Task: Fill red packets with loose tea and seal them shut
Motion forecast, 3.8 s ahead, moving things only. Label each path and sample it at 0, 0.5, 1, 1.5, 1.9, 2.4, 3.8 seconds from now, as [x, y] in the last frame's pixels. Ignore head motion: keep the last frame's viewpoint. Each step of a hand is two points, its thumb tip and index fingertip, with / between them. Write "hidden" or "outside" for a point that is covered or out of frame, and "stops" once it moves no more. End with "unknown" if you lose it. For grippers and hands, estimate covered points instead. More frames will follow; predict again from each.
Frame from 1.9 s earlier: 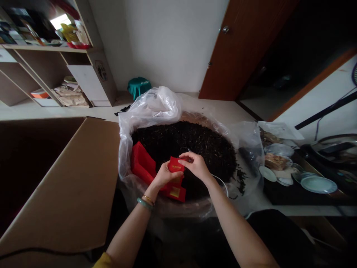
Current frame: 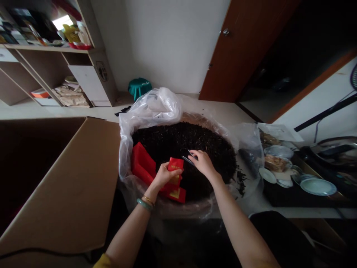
red packet with gold label: [175, 170] [175, 171] [175, 171] [175, 173] [175, 175] [175, 174] [175, 180]
black handheld heat sealer with white cord: [191, 159] [189, 159] [186, 160] [182, 161] [182, 161] [182, 161] [202, 174]
left hand: [184, 170]/[180, 167] [184, 170]/[180, 167] [184, 172]/[180, 168] [184, 172]/[180, 168] [184, 172]/[180, 169] [182, 168]/[180, 166] [175, 161]/[174, 170]
right hand: [189, 157]/[188, 153] [191, 166]/[191, 155] [189, 168]/[186, 158] [184, 165]/[180, 159] [185, 167]/[181, 160] [185, 166]/[180, 159] [178, 165]/[179, 168]

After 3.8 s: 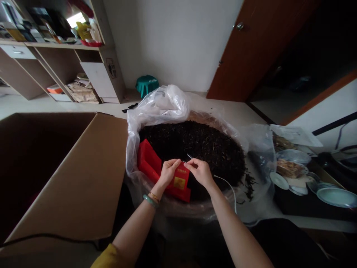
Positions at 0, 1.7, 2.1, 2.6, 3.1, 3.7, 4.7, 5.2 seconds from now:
red packet with gold label: hidden [159, 159] [183, 162] [181, 159] [184, 161] [187, 164] [182, 166] [172, 161]
right hand: [184, 163]/[185, 167] [169, 152]/[167, 152] [196, 156]/[192, 151] [189, 158]/[190, 147] [187, 158]/[189, 161] [187, 165]/[187, 165] [185, 158]/[176, 166] [185, 166]/[182, 172]

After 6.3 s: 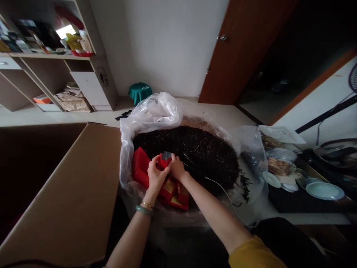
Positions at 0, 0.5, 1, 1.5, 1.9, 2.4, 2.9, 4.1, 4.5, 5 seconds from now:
red packet with gold label: [164, 167] [166, 168] [166, 171] [168, 172] [168, 172] [169, 174] [169, 176] [173, 171] [177, 172] [178, 175]
handful of dark tea leaves: hidden hidden [177, 154] [175, 159] [173, 159] [172, 164] [175, 164] [179, 160] hidden hidden
left hand: [169, 164]/[161, 156] [169, 165]/[161, 156] [170, 167]/[163, 157] [170, 169]/[166, 158] [172, 169]/[166, 158] [171, 169]/[166, 158] [174, 168]/[161, 153] [176, 172]/[172, 158] [185, 179]/[181, 171] [185, 179]/[181, 176]

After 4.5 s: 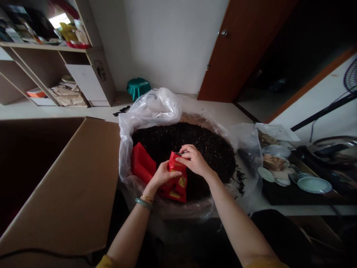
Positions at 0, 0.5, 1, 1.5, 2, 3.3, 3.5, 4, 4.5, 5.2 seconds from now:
black handheld heat sealer with white cord: hidden hidden hidden hidden hidden [186, 155] [189, 152] [178, 160] [179, 160] [177, 162]
red packet with gold label: [176, 166] [176, 169] [177, 168] [176, 169] [175, 168] [171, 167] [172, 168] [171, 170] [172, 171] [170, 178]
left hand: [183, 173]/[179, 165] [184, 173]/[180, 170] [184, 175]/[182, 166] [184, 175]/[181, 166] [180, 168]/[179, 162] [178, 165]/[176, 162] [180, 167]/[178, 164] [181, 170]/[179, 169] [181, 170]/[178, 168] [175, 163]/[174, 161]
right hand: [175, 158]/[179, 164] [173, 157]/[175, 162] [176, 168]/[179, 167] [176, 167]/[176, 166] [180, 156]/[178, 153] [187, 159]/[187, 150] [187, 159]/[186, 149] [179, 165]/[174, 159] [181, 165]/[176, 158] [179, 167]/[175, 161]

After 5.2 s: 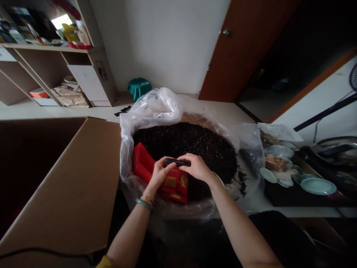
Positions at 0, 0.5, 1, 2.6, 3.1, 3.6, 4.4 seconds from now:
black handheld heat sealer with white cord: [178, 162] [177, 163] [183, 158] [192, 163] stops
red packet with gold label: [171, 178] [171, 178] [173, 176] [171, 187] stops
red packet with gold label: hidden hidden hidden hidden hidden [151, 161] [175, 171]
right hand: [180, 168]/[176, 161] [178, 167]/[174, 161] [181, 165]/[180, 154] [147, 170]/[144, 169] [148, 167]/[145, 171] [162, 154]/[159, 154] [183, 162]/[179, 151]

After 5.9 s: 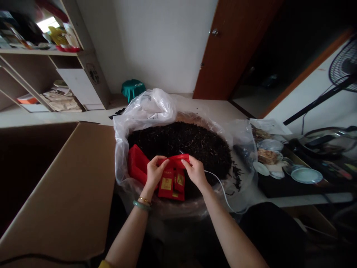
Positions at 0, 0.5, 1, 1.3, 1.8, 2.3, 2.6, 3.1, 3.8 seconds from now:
red packet with gold label: [175, 161] [176, 165] [178, 164] [175, 165] [171, 162] [165, 158] [163, 157] [162, 157] [161, 159]
handful of dark tea leaves: hidden hidden hidden hidden hidden hidden hidden [173, 141] [167, 151]
left hand: [168, 160]/[167, 160] [164, 157]/[166, 161] [175, 170]/[177, 156] [169, 169]/[175, 156] [170, 164]/[170, 155] [167, 161]/[162, 153] [166, 160]/[161, 152] stops
right hand: [180, 161]/[177, 160] [178, 164]/[172, 164] [181, 158]/[172, 159] [176, 158]/[167, 165] [174, 156]/[166, 164] [175, 148]/[175, 132] [172, 147]/[169, 134] [173, 145]/[169, 141] [168, 155]/[161, 151]

